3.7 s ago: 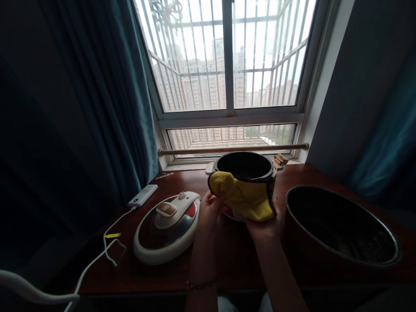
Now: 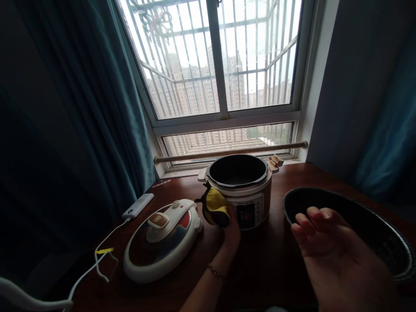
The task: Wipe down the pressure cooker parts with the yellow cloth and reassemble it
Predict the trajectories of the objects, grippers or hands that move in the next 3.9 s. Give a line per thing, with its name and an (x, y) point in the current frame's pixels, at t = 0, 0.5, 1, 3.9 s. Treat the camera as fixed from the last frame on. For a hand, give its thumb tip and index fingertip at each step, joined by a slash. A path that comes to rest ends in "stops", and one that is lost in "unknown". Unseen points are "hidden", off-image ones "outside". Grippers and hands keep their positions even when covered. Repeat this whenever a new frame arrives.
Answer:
yellow cloth with black trim: (214, 207) (234, 225) (264, 223) (269, 186)
left hand: (234, 211)/(231, 203) (245, 237)/(253, 222) (252, 229)/(263, 222) (220, 219)/(226, 223)
right hand: (326, 220)/(328, 217) (331, 218)/(328, 214) (257, 227)/(257, 221) (258, 197)/(264, 187)

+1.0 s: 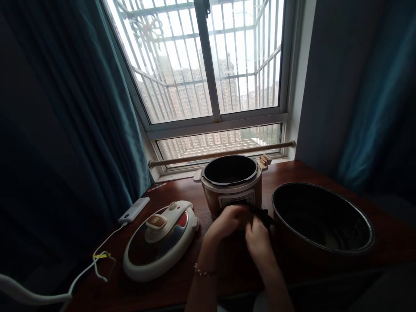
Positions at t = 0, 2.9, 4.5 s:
yellow cloth with black trim: (255, 216) (259, 182) (218, 215)
left hand: (244, 222)/(254, 215) (215, 215)/(220, 219) (200, 216)/(205, 212)
right hand: (248, 220)/(248, 215) (249, 193)/(254, 184) (227, 201)/(218, 195)

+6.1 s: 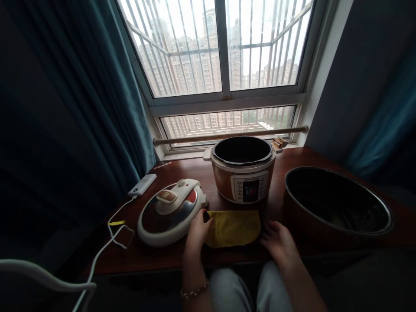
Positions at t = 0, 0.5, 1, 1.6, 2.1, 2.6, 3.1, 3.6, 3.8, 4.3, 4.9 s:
yellow cloth with black trim: (234, 228) (233, 227) (237, 212) (245, 238) (245, 238) (244, 241) (245, 236) (252, 232) stops
dark inner pot: (335, 206) (335, 206) (335, 206) (335, 206) (335, 206) (335, 206) (335, 206) (335, 206) (335, 206) (334, 205) (388, 145)
right hand: (270, 224)/(269, 221) (263, 226)/(261, 212) (278, 211)/(278, 204) (287, 236)/(285, 235) (279, 238)/(280, 241) (277, 236)/(277, 234) (253, 240)/(253, 219) (387, 181)/(382, 176) (375, 182)/(367, 182) (376, 180)/(369, 183) outside

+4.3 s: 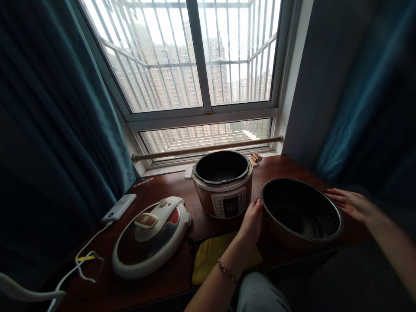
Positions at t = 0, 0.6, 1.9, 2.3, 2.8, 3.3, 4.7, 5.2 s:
dark inner pot: (301, 215) (322, 174) (219, 157) (219, 159) (220, 164) (220, 166) (223, 170) (223, 170)
left hand: (261, 200)/(263, 198) (233, 166)/(250, 160) (171, 148)/(183, 147) (173, 152)/(185, 151) (176, 158)/(188, 157) (178, 160)/(189, 161) (184, 169)/(189, 168) (187, 168)/(193, 168)
right hand: (332, 189)/(328, 191) (375, 128)/(361, 129) (249, 128)/(249, 133) (249, 133)/(249, 139) (248, 137)/(248, 145) (245, 140)/(245, 149) unknown

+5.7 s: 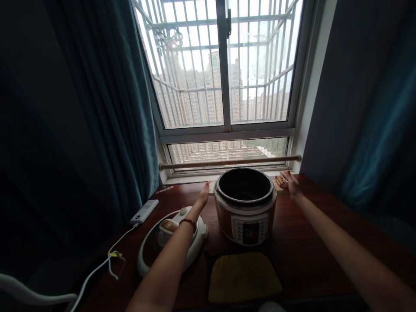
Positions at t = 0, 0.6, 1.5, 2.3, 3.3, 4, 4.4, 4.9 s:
white-rimmed pressure cooker lid: (172, 241) (172, 241) (177, 239) (177, 217) (267, 174) (261, 178) (258, 182) (258, 178)
left hand: (208, 180)/(215, 181) (189, 208)/(187, 205) (181, 228)/(179, 225) (166, 205)/(163, 206) (248, 162)/(244, 161) (256, 168)/(250, 168) stops
right hand: (287, 171)/(281, 173) (234, 229)/(225, 237) (208, 240)/(208, 250) (205, 249)/(204, 257) (277, 176)/(274, 168) (276, 182)/(274, 173) (241, 199)/(255, 183) (246, 207)/(251, 193)

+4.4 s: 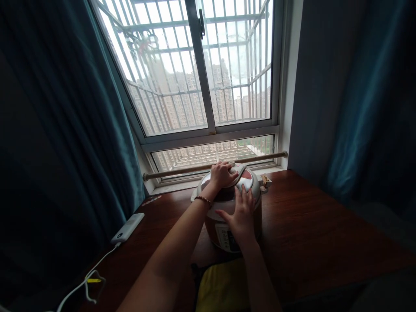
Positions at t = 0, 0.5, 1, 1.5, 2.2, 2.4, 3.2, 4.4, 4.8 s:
right hand: (222, 208)/(236, 189) (229, 215)/(233, 199) (236, 210)/(242, 196) (241, 207)/(254, 195) (248, 206)/(259, 198) (248, 207)/(259, 198) (251, 208)/(260, 198) unknown

